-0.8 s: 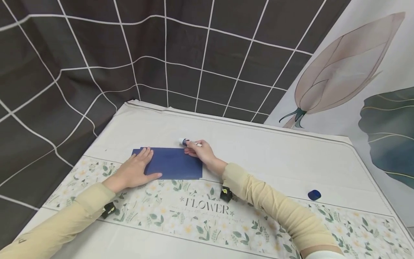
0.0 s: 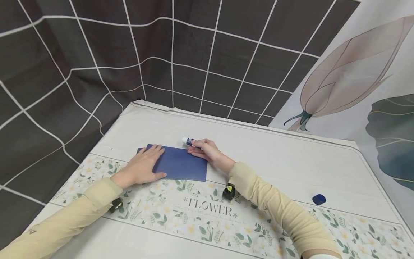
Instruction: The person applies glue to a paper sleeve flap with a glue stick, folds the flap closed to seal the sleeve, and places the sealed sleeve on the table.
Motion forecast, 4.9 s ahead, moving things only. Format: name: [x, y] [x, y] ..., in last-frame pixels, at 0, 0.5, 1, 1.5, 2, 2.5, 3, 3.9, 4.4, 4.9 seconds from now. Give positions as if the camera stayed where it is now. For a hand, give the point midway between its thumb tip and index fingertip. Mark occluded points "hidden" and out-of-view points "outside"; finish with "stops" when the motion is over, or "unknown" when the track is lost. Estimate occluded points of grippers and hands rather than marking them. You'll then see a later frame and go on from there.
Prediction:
blue and white glue stick: [192, 142] [193, 141] [189, 145] [186, 146] [182, 148] [182, 148] [183, 148] [189, 148] [190, 147] [192, 143]
left hand: [167, 161] [171, 161] [170, 162] [174, 166] [174, 166] [171, 167] [161, 167] [158, 166] [170, 164] [171, 164]
right hand: [194, 143] [196, 141] [191, 145] [187, 147] [183, 149] [184, 149] [185, 149] [191, 148] [191, 148] [193, 144]

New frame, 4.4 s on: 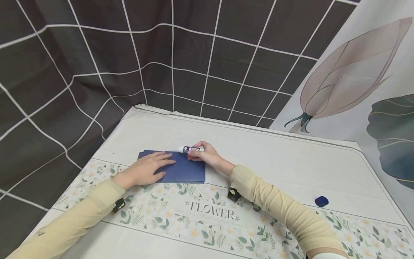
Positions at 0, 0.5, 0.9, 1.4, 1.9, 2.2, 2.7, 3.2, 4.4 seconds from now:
blue and white glue stick: [191, 150] [193, 146] [194, 147] [185, 144] [171, 150] [171, 150] [185, 149] [197, 149] [217, 143]
left hand: [171, 167] [173, 167] [174, 167] [172, 159] [169, 159] [169, 160] [170, 160] [169, 160] [173, 162]
right hand: [192, 151] [194, 147] [194, 147] [183, 147] [169, 154] [170, 153] [183, 152] [197, 152] [216, 145]

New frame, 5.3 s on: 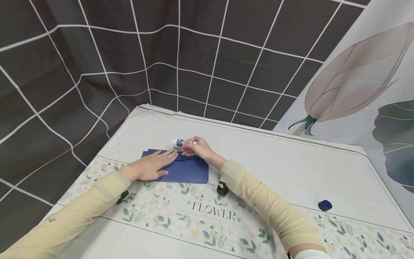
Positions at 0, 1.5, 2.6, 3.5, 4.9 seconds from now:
blue and white glue stick: [184, 143] [181, 149] [191, 150] [195, 150] [225, 138]
left hand: [176, 164] [176, 166] [163, 167] [162, 166] [225, 146]
right hand: [186, 143] [183, 150] [193, 151] [198, 151] [236, 134]

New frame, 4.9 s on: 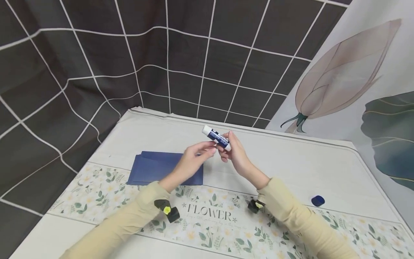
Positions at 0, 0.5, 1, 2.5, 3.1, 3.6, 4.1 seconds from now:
blue and white glue stick: [217, 138] [232, 153] [238, 157] [238, 172] [240, 177] [243, 181] hidden
dark blue glue stick cap: [318, 201] [318, 201] [318, 201] [318, 200] [278, 178] [267, 180] hidden
left hand: [217, 147] [234, 153] [241, 158] [245, 173] [248, 178] [251, 183] unknown
right hand: [228, 135] [243, 154] [253, 166] [318, 195] [283, 180] [270, 184] unknown

